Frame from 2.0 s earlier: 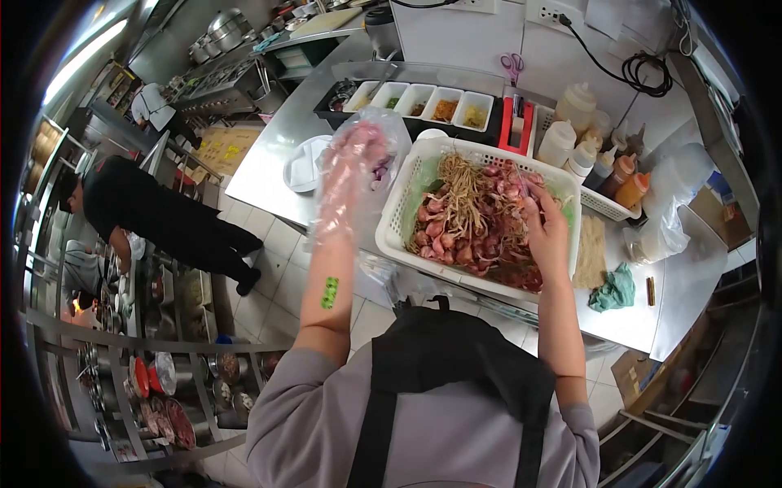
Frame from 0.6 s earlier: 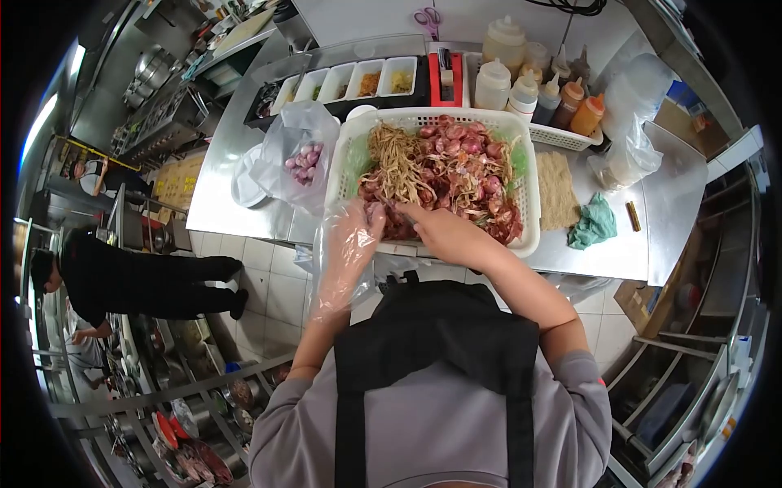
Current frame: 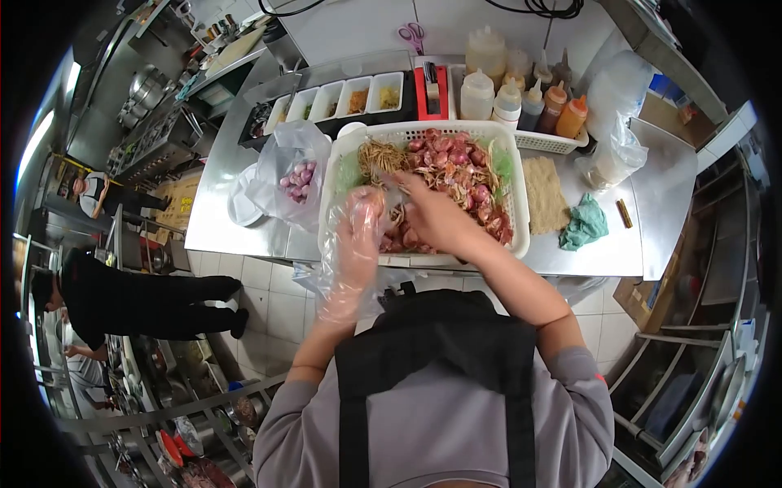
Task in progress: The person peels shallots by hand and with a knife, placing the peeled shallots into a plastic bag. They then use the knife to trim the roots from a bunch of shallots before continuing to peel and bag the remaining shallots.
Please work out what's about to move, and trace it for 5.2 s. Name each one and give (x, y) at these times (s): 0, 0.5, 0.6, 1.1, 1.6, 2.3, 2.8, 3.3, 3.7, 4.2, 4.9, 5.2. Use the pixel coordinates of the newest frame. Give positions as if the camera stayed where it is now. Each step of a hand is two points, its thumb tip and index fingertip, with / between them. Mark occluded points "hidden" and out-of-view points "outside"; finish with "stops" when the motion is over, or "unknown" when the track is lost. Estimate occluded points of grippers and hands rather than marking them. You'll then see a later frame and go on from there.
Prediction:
small knife with dark handle: hidden (430, 152) (429, 145) (427, 168) (413, 179) (413, 167) (417, 176) (431, 164) (444, 153) (447, 147) (450, 140) (461, 135)
small purple shallot: hidden (413, 168) (416, 160) (414, 178) (412, 188) (416, 168) (409, 179) hidden hidden hidden (450, 152) (455, 146)
left hand: (375, 208)/(375, 195) (406, 169)/(405, 148) (405, 171)/(408, 154) (404, 174)/(407, 156) (406, 183)/(410, 162) (419, 171)/(424, 158) (411, 188)/(419, 176) (413, 163)/(425, 154) (437, 153)/(448, 148) (447, 162)/(447, 156) (445, 149)/(449, 138) (439, 151)/(443, 135)
right hand: (413, 212)/(399, 182) (436, 159)/(429, 143) (440, 160)/(436, 149) (429, 181)/(416, 158) (425, 190)/(413, 167) (423, 178)/(426, 164) (417, 189)/(423, 183) (435, 168)/(440, 155) (450, 174)/(451, 149) (447, 163)/(448, 153) (459, 153)/(453, 145) (467, 143)/(461, 133)

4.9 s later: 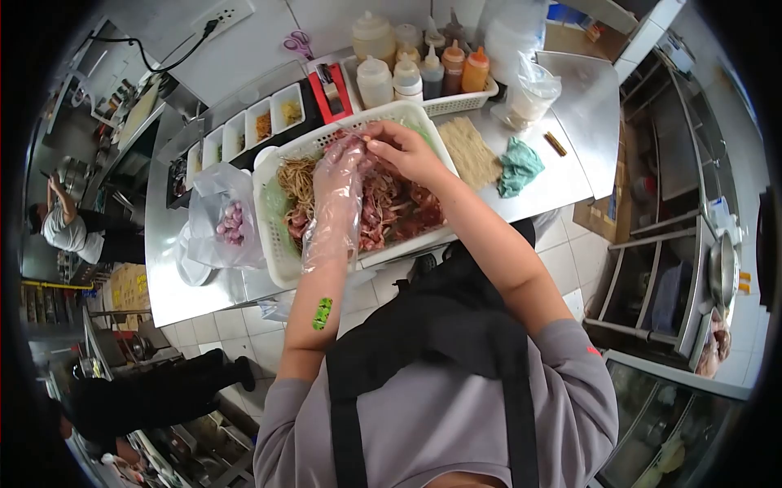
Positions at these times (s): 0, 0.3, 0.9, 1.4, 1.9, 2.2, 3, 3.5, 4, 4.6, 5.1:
small knife with dark handle: (357, 135) (365, 128) (342, 165) (361, 147) (346, 173) hidden hidden hidden hidden (348, 174) (365, 187)
small purple shallot: (360, 146) (363, 140) (342, 171) (351, 157) (343, 182) (345, 177) (343, 187) (340, 189) (350, 178) (346, 186) (356, 193)
left hand: (355, 146)/(356, 134) (348, 150)/(348, 134) (340, 171)/(333, 153) (344, 178)/(339, 161) (341, 175)/(333, 156) (337, 174)/(336, 164) (340, 186)/(334, 175) (330, 189)/(327, 180) (348, 179)/(341, 164) (339, 179)/(337, 158) (361, 193)/(358, 173)
right hand: (369, 145)/(362, 139) (374, 133)/(365, 125) (356, 176)/(342, 160) (364, 159)/(355, 145) (357, 181)/(342, 152) (356, 183)/(341, 154) (359, 185)/(345, 163) (356, 187)/(348, 173) (359, 171)/(352, 163) (361, 187)/(347, 162) (384, 201)/(365, 182)

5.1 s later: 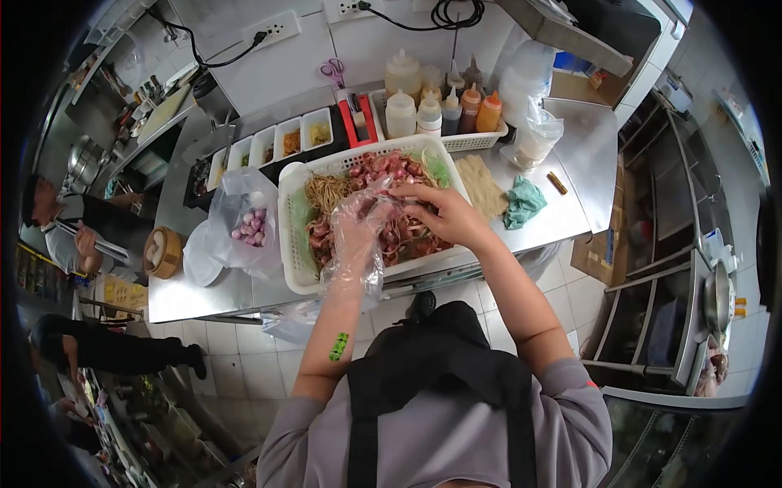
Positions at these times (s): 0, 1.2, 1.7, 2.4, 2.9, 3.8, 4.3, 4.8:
small knife with dark handle: (393, 199) (391, 176) (378, 193) (383, 182) (376, 196) (377, 195) (386, 196) (381, 202)
small purple shallot: (384, 205) (372, 202) (353, 200) (367, 197) (365, 201) (364, 205) (381, 206) (373, 209)
left hand: (389, 205)/(387, 188) (375, 195)/(373, 180) (346, 197)/(352, 182) (369, 200)/(355, 184) (367, 200)/(350, 182) (359, 204)/(351, 189) (382, 210)/(377, 192) (374, 205)/(367, 190)
right hand: (409, 213)/(394, 195) (400, 187)/(394, 173) (391, 214)/(379, 184) (395, 195)/(382, 177) (391, 205)/(376, 186) (393, 209)/(379, 188) (399, 209)/(386, 193) (391, 215)/(379, 197)

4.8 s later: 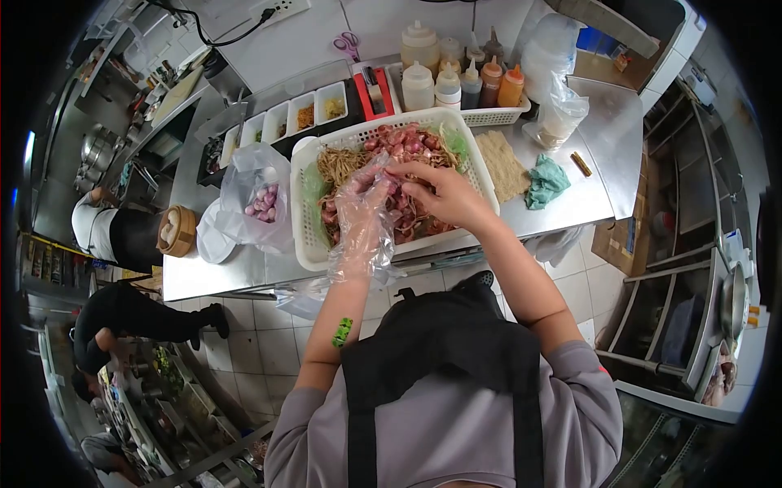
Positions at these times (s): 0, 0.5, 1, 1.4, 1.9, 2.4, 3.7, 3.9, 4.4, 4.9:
small knife with dark handle: (393, 176) (392, 167) (391, 170) (389, 177) (392, 175) (395, 174) (390, 162) (384, 179) (390, 155) (389, 158)
small purple shallot: (386, 183) (382, 177) (371, 174) (375, 180) (382, 182) (382, 176) (370, 173) (370, 181) (376, 171) (361, 183)
left hand: (387, 179)/(380, 163) (385, 185)/(375, 165) (364, 179)/(357, 158) (371, 174)/(367, 163) (384, 179)/(377, 165) (387, 182)/(378, 163) (379, 179)/(363, 170) (382, 185)/(366, 177) (383, 179)/(360, 168) (359, 180)/(353, 172)
right hand: (404, 190)/(392, 170) (404, 179)/(389, 166) (404, 186)/(393, 161) (400, 190)/(386, 168) (405, 188)/(393, 166) (403, 187)/(397, 171) (404, 175)/(394, 159) (396, 189)/(384, 169) (407, 166)/(395, 151) (408, 163)/(409, 155)

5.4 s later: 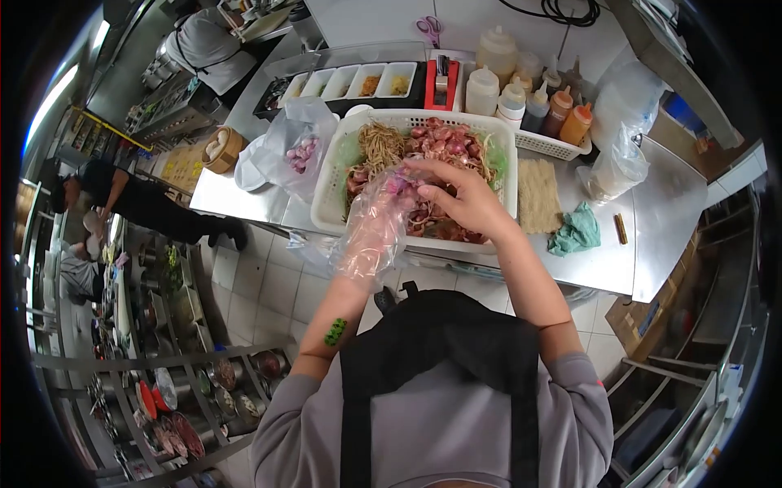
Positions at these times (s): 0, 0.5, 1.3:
small knife with dark handle: (413, 181) (440, 141) (454, 199)
left hand: (391, 179)/(400, 167) (389, 183)/(401, 174) (303, 139)/(287, 131)
right hand: (423, 191)/(411, 169) (444, 161)/(439, 147) (461, 170)/(456, 160)

